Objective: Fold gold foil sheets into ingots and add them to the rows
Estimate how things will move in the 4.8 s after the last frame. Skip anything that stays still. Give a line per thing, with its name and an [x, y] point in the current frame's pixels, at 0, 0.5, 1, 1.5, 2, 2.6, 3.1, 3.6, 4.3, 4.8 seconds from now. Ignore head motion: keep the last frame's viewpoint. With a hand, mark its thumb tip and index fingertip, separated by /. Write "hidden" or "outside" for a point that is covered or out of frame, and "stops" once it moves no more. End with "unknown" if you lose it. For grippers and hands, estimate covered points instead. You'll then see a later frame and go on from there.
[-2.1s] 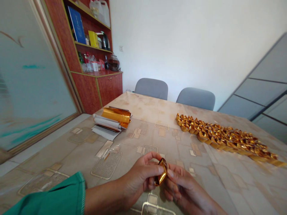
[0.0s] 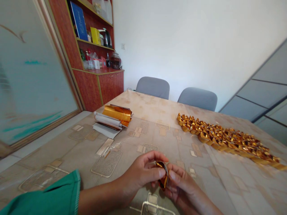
gold foil ingot: [163, 174] [161, 174] [161, 173] [160, 173] [163, 163] [163, 161] [163, 161] [197, 143] [198, 137] [201, 137]
left hand: [167, 173]/[165, 163] [165, 173]/[164, 163] [164, 167]/[163, 164] [165, 171]/[162, 165] [161, 165]/[159, 157] [162, 164]/[157, 154] [162, 164]/[158, 155] [159, 163]/[158, 159] [159, 164]/[159, 163] [150, 149]/[155, 151]
right hand: [171, 174]/[165, 177] [168, 178]/[162, 179] [168, 176]/[161, 176] [166, 176]/[159, 175] [171, 165]/[165, 163] [164, 172]/[161, 167] [165, 170]/[161, 167] [198, 147]/[194, 146] [198, 139]/[199, 139] [185, 150]/[181, 152]

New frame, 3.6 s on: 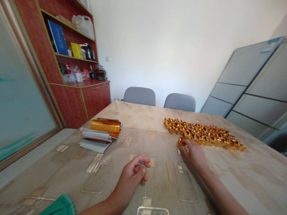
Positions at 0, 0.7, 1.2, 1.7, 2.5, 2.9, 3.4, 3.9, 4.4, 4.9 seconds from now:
gold foil ingot: [182, 142] [183, 137] stops
gold foil sheet with white back: hidden hidden hidden [104, 125] [103, 122] [152, 170] [153, 166] [153, 170] [157, 173] [152, 171]
left hand: [149, 166]/[149, 164] [149, 167]/[150, 167] [140, 155]/[145, 156] unknown
right hand: [183, 146]/[181, 146] [183, 138]/[184, 138] [171, 151]/[169, 153] [164, 160]/[161, 163] [164, 160]/[161, 164] [163, 166]/[164, 141] [161, 162]/[163, 150] [162, 168]/[166, 147] [165, 174]/[162, 159] [163, 176]/[162, 184]

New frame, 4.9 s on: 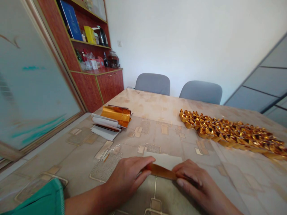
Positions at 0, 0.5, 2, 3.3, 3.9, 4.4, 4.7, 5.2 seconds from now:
gold foil sheet with white back: [163, 168] [165, 164] [164, 165] [166, 164] [163, 164] [163, 163] [161, 162] [159, 161]
left hand: [149, 171]/[155, 162] [147, 163]/[155, 157] [146, 161]/[150, 162] [152, 178]/[164, 174] [140, 177]/[151, 174] [143, 177]/[154, 174] [147, 169]/[148, 171] [152, 170]/[148, 170]
right hand: [177, 178]/[175, 186] [177, 162]/[182, 172] [179, 163]/[180, 168] [178, 190]/[172, 180] [161, 198]/[161, 174] [186, 194]/[182, 184] [171, 175]/[170, 178] [162, 171]/[162, 177]

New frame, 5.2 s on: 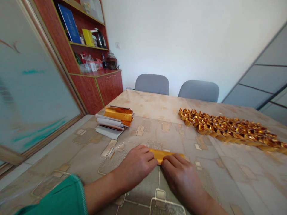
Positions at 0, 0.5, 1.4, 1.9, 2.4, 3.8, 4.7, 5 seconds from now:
gold foil sheet with white back: [161, 157] [161, 158] [162, 159] [161, 159] [161, 161] [163, 160] [163, 162] [165, 162]
right hand: [165, 165]/[164, 170] [165, 166]/[163, 171] [164, 163]/[166, 173] [164, 165]/[166, 172] [163, 166]/[160, 166] [163, 168]/[157, 162] [166, 170]/[159, 159] [173, 160]/[167, 157]

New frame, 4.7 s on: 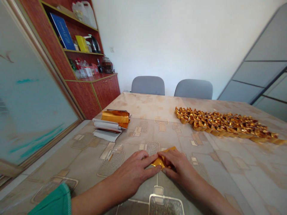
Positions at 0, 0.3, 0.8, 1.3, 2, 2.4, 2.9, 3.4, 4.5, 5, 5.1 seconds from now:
gold foil sheet with white back: [161, 160] [163, 160] [164, 160] [156, 142] [167, 184] [166, 186] [150, 169] [151, 180] [153, 174] stops
left hand: [152, 175]/[165, 170] [151, 174]/[164, 170] [153, 168]/[159, 170] [149, 140]/[146, 137] [163, 166]/[163, 169] [163, 165]/[162, 165] [153, 153]/[152, 152] [150, 159]/[155, 160] [141, 195]/[152, 192] [139, 201]/[152, 194] [138, 203]/[151, 193]
right hand: [164, 167]/[156, 158] [170, 158]/[164, 155] [172, 155]/[175, 159] [168, 153]/[171, 157] [169, 152]/[168, 162] [174, 147]/[168, 158] [165, 171]/[153, 162] [157, 186]/[156, 187] [159, 176]/[162, 184] stops

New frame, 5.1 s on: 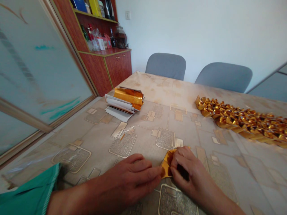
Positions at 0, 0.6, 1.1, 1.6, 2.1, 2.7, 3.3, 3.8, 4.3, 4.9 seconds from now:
gold foil sheet with white back: [167, 164] [167, 164] [166, 165] [165, 165] [166, 165] [169, 166] [172, 164] [175, 160] [190, 135] [187, 138]
left hand: [150, 189]/[165, 183] [149, 189]/[164, 184] [149, 189]/[163, 182] [149, 192]/[164, 187] [154, 186]/[166, 184] [156, 185]/[167, 183] [167, 169]/[172, 153] [170, 162]/[166, 165] [188, 150]/[178, 150] [190, 161]/[185, 166]
right hand: [174, 167]/[176, 175] [174, 167]/[176, 176] [174, 167]/[174, 174] [172, 167]/[174, 174] [171, 166]/[172, 171] [172, 170]/[169, 169] [176, 155]/[174, 156] [184, 152]/[184, 157] [188, 154]/[182, 152] [198, 151]/[191, 161]

